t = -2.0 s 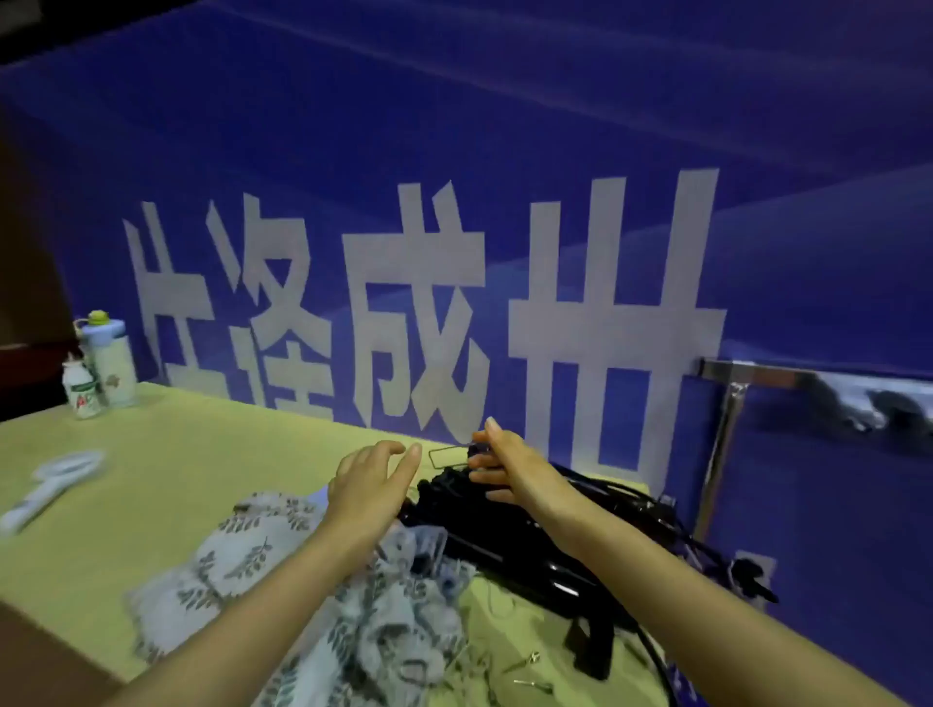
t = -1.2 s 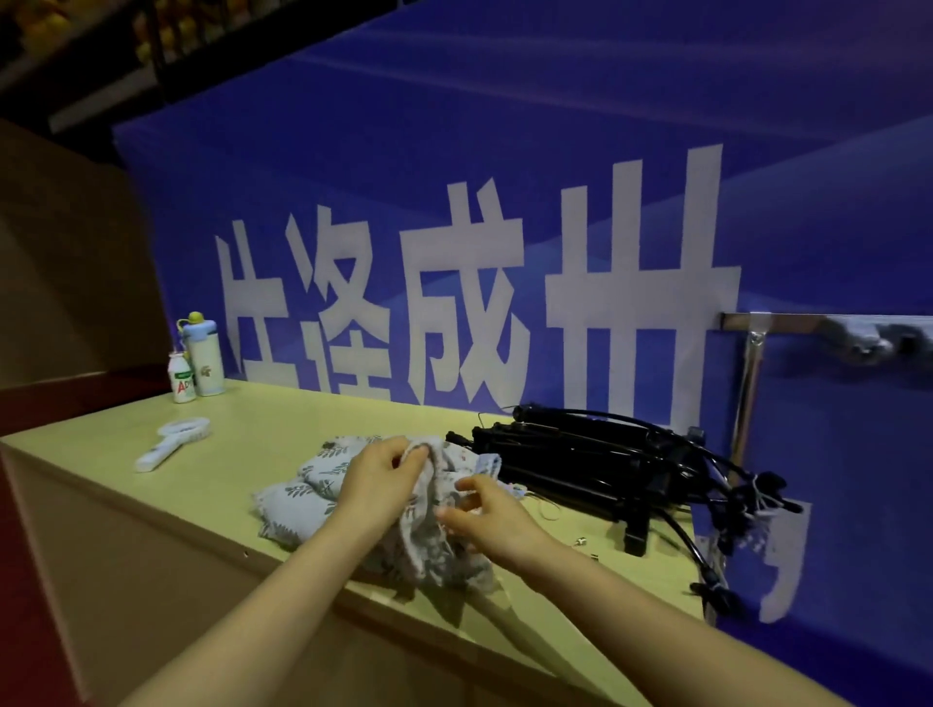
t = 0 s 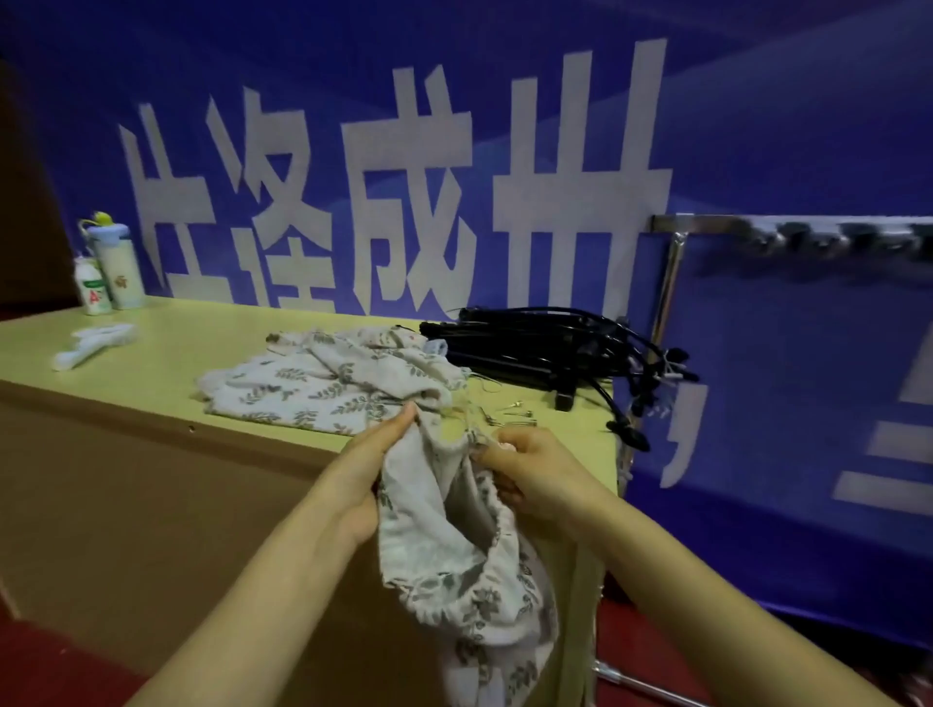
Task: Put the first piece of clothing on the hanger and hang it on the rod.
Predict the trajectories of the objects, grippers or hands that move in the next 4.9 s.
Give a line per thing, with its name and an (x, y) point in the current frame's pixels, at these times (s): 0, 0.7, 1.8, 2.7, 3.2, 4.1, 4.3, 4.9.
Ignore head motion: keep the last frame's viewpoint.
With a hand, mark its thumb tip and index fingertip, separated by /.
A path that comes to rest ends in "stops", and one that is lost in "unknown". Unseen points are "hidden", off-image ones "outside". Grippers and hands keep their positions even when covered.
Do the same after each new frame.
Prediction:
white leaf-print drawstring bag: (466, 561) (486, 549) (391, 602) (430, 499) (428, 484) (430, 501) (428, 504) (393, 538)
black hand pump with hose: (532, 327) (532, 327) (532, 327) (532, 327) (531, 330) (533, 334) (529, 325) (511, 270)
left hand: (426, 403)/(440, 411) (455, 408)/(468, 421) (358, 402)/(350, 421) (416, 364)/(419, 394) (424, 387)/(438, 400) (426, 387)/(435, 398) (423, 384)/(429, 398) (345, 388)/(349, 411)
right hand: (472, 450)/(490, 470) (560, 394)/(540, 400) (382, 519)/(379, 531) (499, 352)/(513, 327) (512, 349)/(511, 325) (506, 354)/(523, 336) (505, 333)/(528, 322) (523, 284)/(538, 255)

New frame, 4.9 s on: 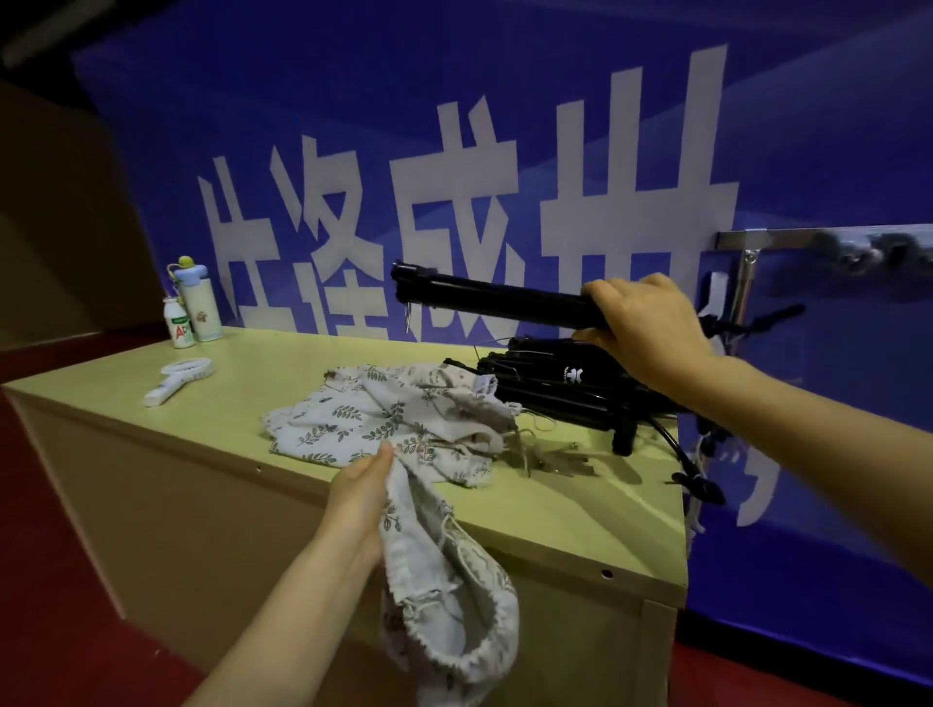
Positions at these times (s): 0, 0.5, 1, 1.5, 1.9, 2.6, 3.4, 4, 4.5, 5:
white leaf-print drawstring bag: (445, 590) (350, 647) (363, 654) (368, 606) (393, 648) (369, 601) (410, 586) (448, 641) (421, 612) (493, 631)
black hand pump with hose: (561, 308) (540, 435) (515, 493) (519, 484) (467, 443) (453, 508) (418, 483) (395, 487) (338, 470) (407, 469)
left hand: (395, 439)/(399, 458) (336, 446)/(346, 451) (368, 429)/(339, 460) (415, 426)/(393, 467) (397, 400)/(418, 424) (335, 388)/(374, 402) (327, 395)/(357, 395) (413, 406)/(414, 412) (376, 415)/(385, 415) (428, 387)/(439, 399)
right hand: (574, 329)/(590, 297) (597, 437)/(573, 382) (568, 503)/(543, 449) (518, 480)/(511, 457) (452, 531)/(445, 529) (512, 495)/(487, 515) (399, 440)/(410, 411) (400, 443)/(392, 414) (490, 450)/(475, 450) (537, 450)/(532, 483)

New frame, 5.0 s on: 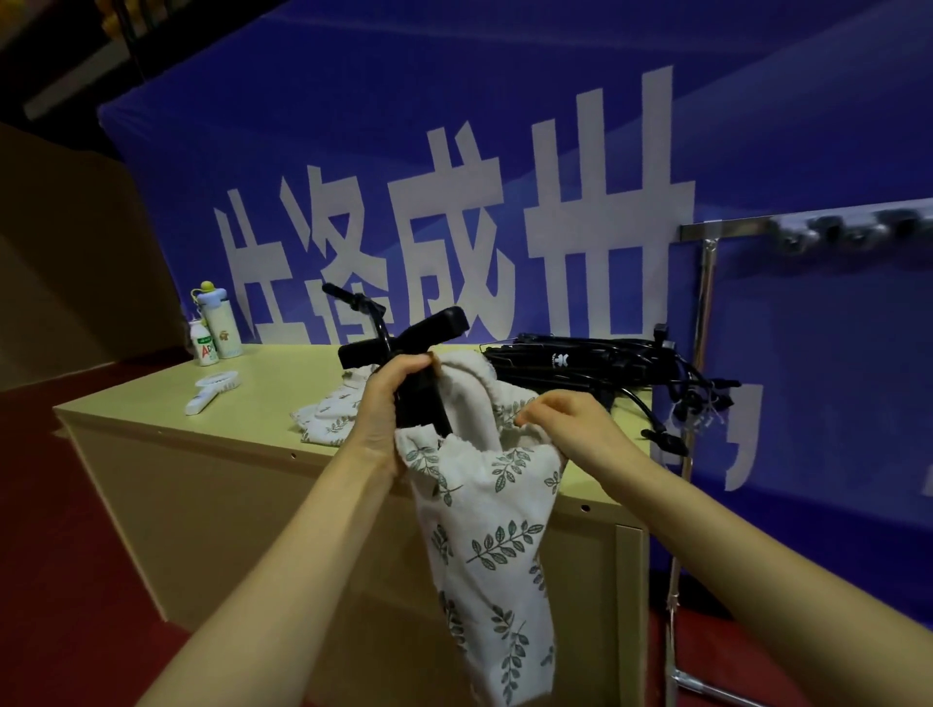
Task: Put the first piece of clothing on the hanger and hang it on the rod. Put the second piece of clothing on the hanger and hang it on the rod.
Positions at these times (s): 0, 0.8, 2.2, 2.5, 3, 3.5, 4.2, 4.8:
white leaf-print drawstring bag: (488, 525) (701, 522) (830, 397) (803, 421) (768, 408) stops
black hand pump with hose: (420, 405) (649, 393) (789, 348) (780, 373) (771, 389) stops
white leaf-print drawstring bag: (328, 417) (328, 417) (328, 417) (328, 417) (328, 417) (328, 417) (328, 417) (399, 382)
left hand: (432, 359)/(440, 365) (671, 355)/(684, 371) (771, 294)/(788, 323) (756, 317)/(772, 347) (717, 334)/(730, 352) (534, 373)/(542, 383) (474, 418)/(457, 398) (484, 402)/(469, 391)
right hand: (519, 406)/(517, 433) (824, 371)/(818, 374) (797, 223)/(799, 232) (801, 250)/(807, 263) (748, 259)/(743, 266) (569, 357)/(572, 373) (564, 423)/(565, 411) (577, 413)/(574, 416)

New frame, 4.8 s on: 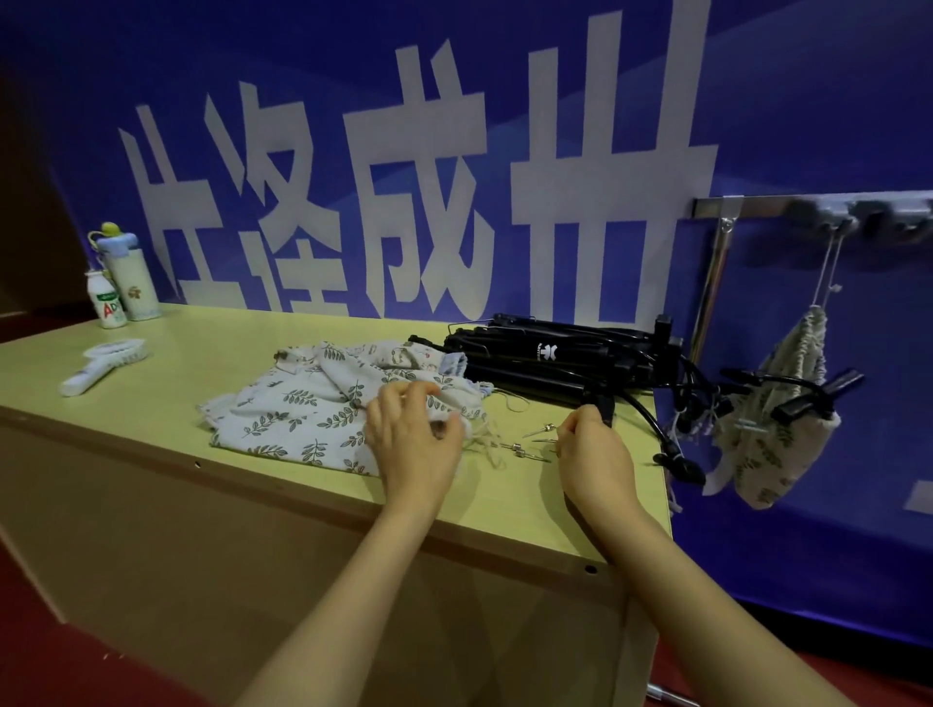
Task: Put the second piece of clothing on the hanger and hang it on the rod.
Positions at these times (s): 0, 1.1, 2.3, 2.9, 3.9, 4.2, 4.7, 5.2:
white leaf-print drawstring bag: (321, 418) (227, 380) (417, 579) (439, 543) (446, 526) (432, 524) (358, 500) (388, 482)
black hand pump with hose: (532, 386) (532, 386) (532, 386) (522, 379) (521, 356) (504, 346) (491, 319) (463, 347)
left hand: (457, 409)/(437, 393) (125, 286)/(122, 319) (374, 420)/(375, 433) (404, 399)/(405, 409) (415, 391)/(426, 393) (386, 385)/(395, 394) (288, 343)/(315, 358) (334, 305)/(361, 310)
right hand: (573, 426)/(568, 429) (173, 395)/(146, 424) (389, 460)/(392, 481) (544, 362)/(554, 350) (531, 367)/(546, 342) (517, 361)/(534, 330) (513, 348)/(525, 321) (477, 380)/(491, 352)

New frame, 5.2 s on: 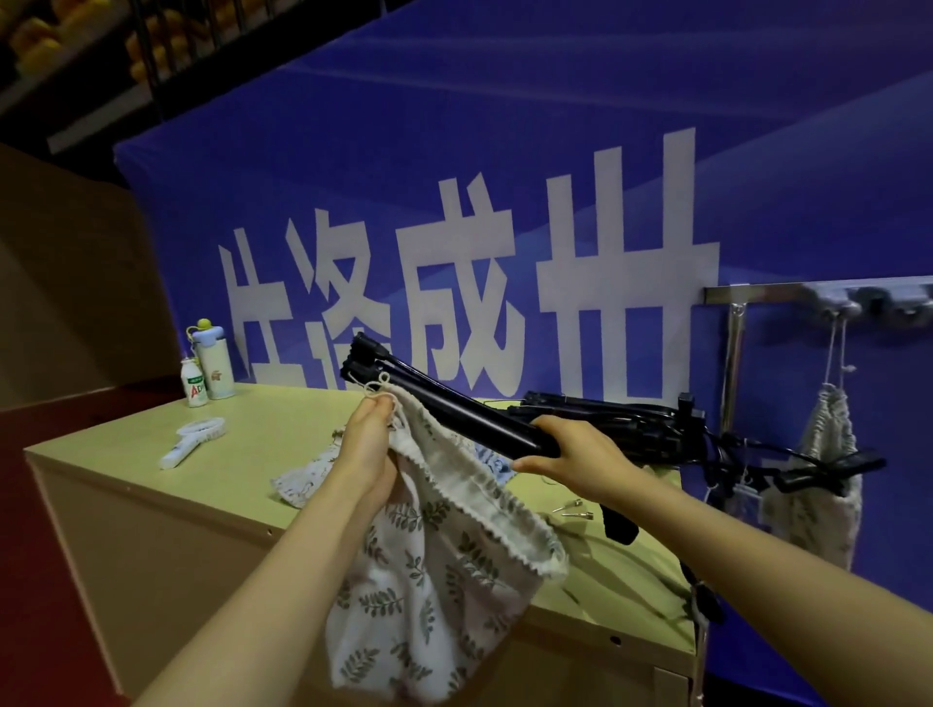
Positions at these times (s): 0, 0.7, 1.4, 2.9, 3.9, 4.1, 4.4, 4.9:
white leaf-print drawstring bag: (430, 554) (372, 579) (359, 588) (377, 630) (388, 575) (397, 578) (419, 586) (374, 574)
black hand pump with hose: (496, 429) (522, 412) (513, 458) (412, 493) (467, 631) (484, 632) (524, 644) (480, 646)
left hand: (390, 399)/(411, 403) (339, 444)/(333, 457) (346, 421)/(351, 438) (351, 392)/(384, 399) (402, 352)/(420, 366) (408, 359)/(433, 364) (405, 374)/(430, 381) (374, 375)/(394, 395)
right hand: (506, 461)/(519, 435) (543, 444)/(546, 414) (535, 462)/(526, 428) (426, 577)/(416, 579) (364, 439)/(368, 441) (393, 408)/(399, 414) (390, 398)/(385, 428) (403, 359)/(401, 372)

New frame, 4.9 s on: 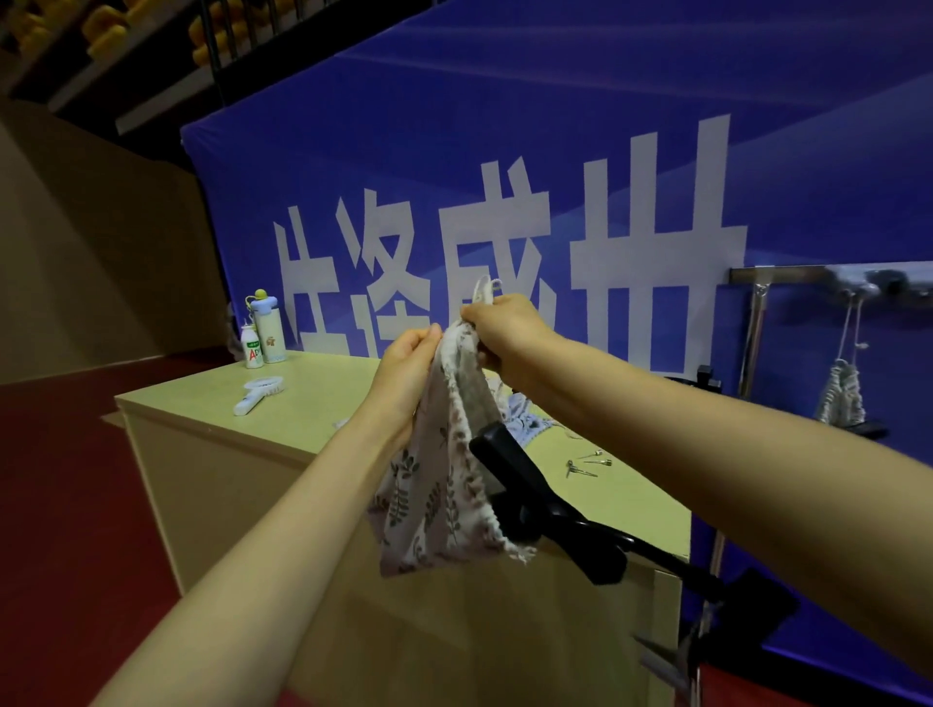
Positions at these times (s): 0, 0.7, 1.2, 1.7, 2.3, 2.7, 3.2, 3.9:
white leaf-print drawstring bag: (437, 474) (451, 373) (542, 303) (858, 444) outside outside outside (898, 414)
black hand pump with hose: (522, 513) (438, 448) (454, 376) (670, 408) (839, 427) (878, 417) (851, 424) (891, 457)
left hand: (440, 324)/(455, 340) (421, 330)/(426, 354) (453, 324)/(459, 344) (699, 351)/(670, 377) (888, 389)/(846, 393) (909, 378)/(871, 387) (889, 370)/(857, 375) (835, 411)/(804, 404)
right hand: (463, 312)/(460, 323) (483, 199)/(471, 213) (534, 125)/(530, 144) (859, 233)/(823, 253) outside outside/(929, 294) (932, 270)/(920, 275) (888, 307)/(896, 315)

